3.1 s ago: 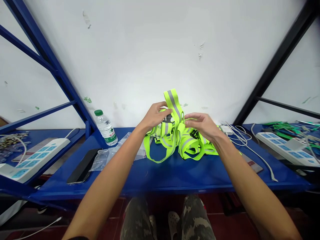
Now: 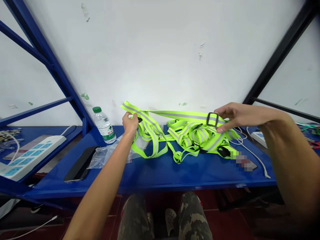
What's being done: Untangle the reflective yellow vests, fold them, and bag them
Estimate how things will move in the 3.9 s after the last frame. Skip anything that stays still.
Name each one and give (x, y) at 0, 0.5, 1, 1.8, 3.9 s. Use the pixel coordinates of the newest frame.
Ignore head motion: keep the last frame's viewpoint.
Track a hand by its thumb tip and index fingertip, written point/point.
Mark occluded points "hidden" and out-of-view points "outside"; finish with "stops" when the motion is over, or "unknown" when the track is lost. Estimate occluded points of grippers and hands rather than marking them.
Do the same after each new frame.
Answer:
neon yellow reflective strap vest with black buckle: (162, 130) (169, 130) (168, 130) (170, 131) (178, 128)
left hand: (135, 114)/(135, 115) (136, 117)/(136, 117) (135, 118)/(135, 118) (137, 119)/(136, 119) (175, 126)/(173, 124)
right hand: (223, 102)/(220, 98) (213, 115)/(210, 113) (214, 114)/(218, 113) (214, 112)/(215, 113) unknown

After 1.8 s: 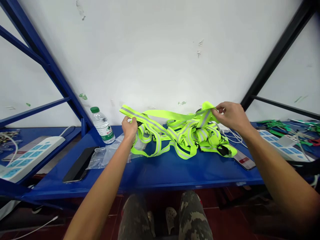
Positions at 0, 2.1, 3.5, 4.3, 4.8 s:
neon yellow reflective strap vest with black buckle: (169, 130) (177, 127) (176, 145) (175, 147) (177, 139)
left hand: (135, 118)/(134, 119) (173, 125)/(171, 124) (167, 145)/(167, 149) (170, 146)/(170, 149) (174, 127)/(173, 128)

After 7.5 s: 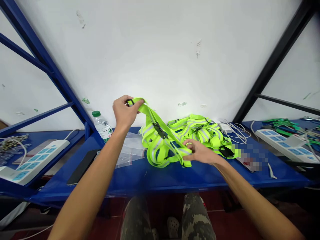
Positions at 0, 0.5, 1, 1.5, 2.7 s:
neon yellow reflective strap vest with black buckle: (161, 139) (166, 137) (163, 140) (164, 137) (190, 141)
left hand: (142, 101)/(136, 103) (141, 107)/(136, 110) (152, 105)/(147, 109) (145, 101)/(138, 103) (182, 128)/(180, 123)
right hand: (184, 159)/(184, 147) (200, 132)/(200, 139) (186, 159)/(191, 162) (180, 152)/(186, 153) (197, 128)/(197, 124)

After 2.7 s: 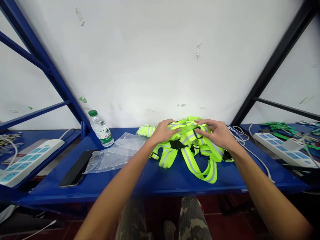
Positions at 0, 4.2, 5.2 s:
neon yellow reflective strap vest with black buckle: (189, 143) (172, 144) (176, 148)
left hand: (181, 129)/(178, 124) (150, 137)/(144, 141) (179, 149)/(175, 141)

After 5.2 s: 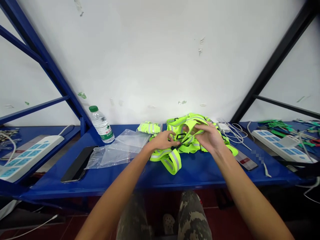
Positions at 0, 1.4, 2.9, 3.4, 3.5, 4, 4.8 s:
neon yellow reflective strap vest with black buckle: (178, 143) (165, 122) (184, 139) (185, 120) (188, 122) (191, 132) (188, 133)
left hand: (181, 144)/(177, 137) (155, 90)/(150, 76) (160, 117)/(161, 109) (104, 99)/(91, 91) (107, 104)/(93, 96) (172, 139)/(171, 132) (170, 103)/(169, 97)
right hand: (195, 125)/(191, 119) (209, 151)/(208, 146) (199, 116)/(201, 109) unknown

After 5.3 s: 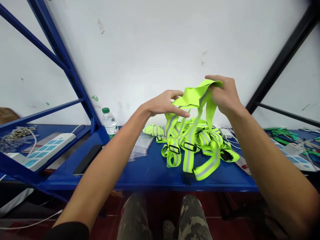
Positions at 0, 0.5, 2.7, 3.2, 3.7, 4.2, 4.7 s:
neon yellow reflective strap vest with black buckle: (193, 127) (187, 122) (192, 121) (170, 129) (174, 141) (175, 149) (176, 130)
left hand: (185, 114)/(188, 106) (163, 90)/(165, 81) (156, 89)/(156, 88) (141, 92)/(143, 95) unknown
right hand: (207, 86)/(202, 80) (203, 109)/(205, 100) (235, 90)/(231, 83) (210, 105)/(217, 105) (174, 125)/(180, 121) (177, 166)/(176, 159) (200, 111)/(199, 106)

